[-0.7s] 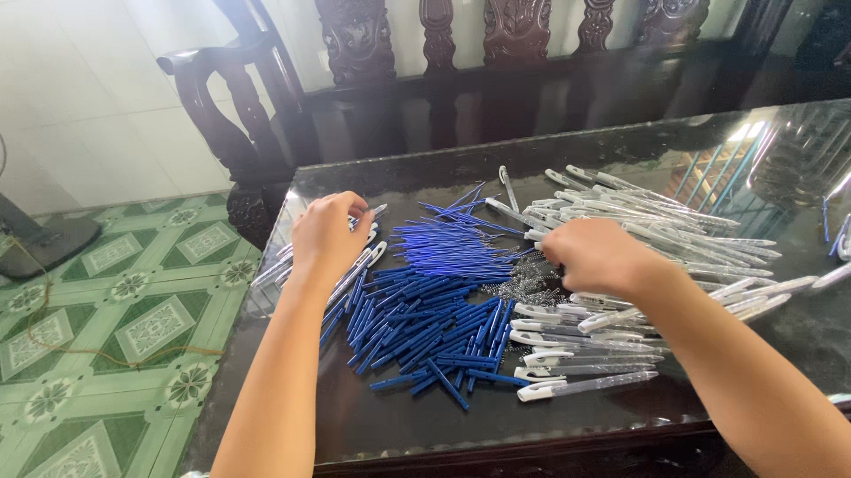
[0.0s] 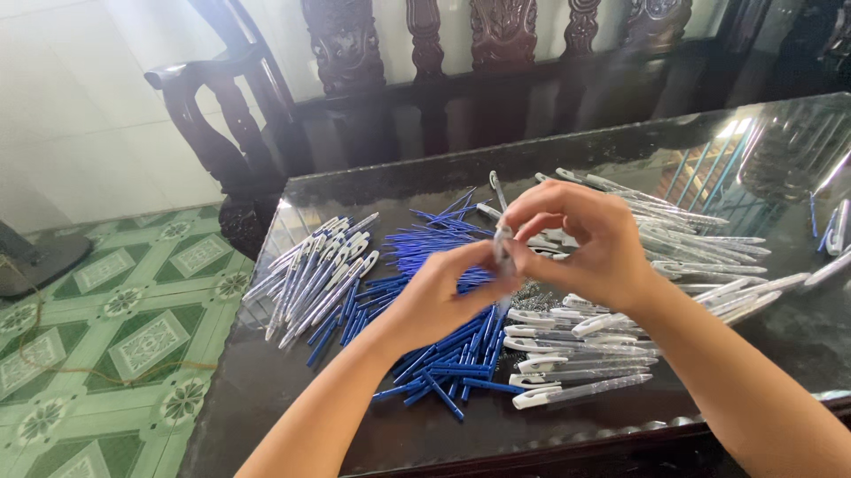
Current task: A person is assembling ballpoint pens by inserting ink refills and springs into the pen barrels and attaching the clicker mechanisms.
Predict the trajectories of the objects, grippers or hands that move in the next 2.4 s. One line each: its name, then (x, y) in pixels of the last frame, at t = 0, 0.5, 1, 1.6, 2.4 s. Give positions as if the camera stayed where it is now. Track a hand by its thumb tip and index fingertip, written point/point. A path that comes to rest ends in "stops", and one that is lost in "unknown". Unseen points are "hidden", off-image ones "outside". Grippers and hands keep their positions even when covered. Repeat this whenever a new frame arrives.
clear pen barrel: (505, 262) (444, 221) (469, 255) (476, 252) (457, 237)
white pen clicker cap: (503, 240) (527, 235) (547, 231) (545, 239) hidden
left hand: (521, 292)/(523, 272) (444, 237)/(456, 229) (475, 263)/(484, 253) (479, 263)/(490, 246) (461, 242)/(473, 238)
right hand: (500, 251)/(502, 223) (543, 276)/(543, 271) (520, 252)/(523, 252) (503, 237)/(496, 240) (485, 268)/(490, 266)

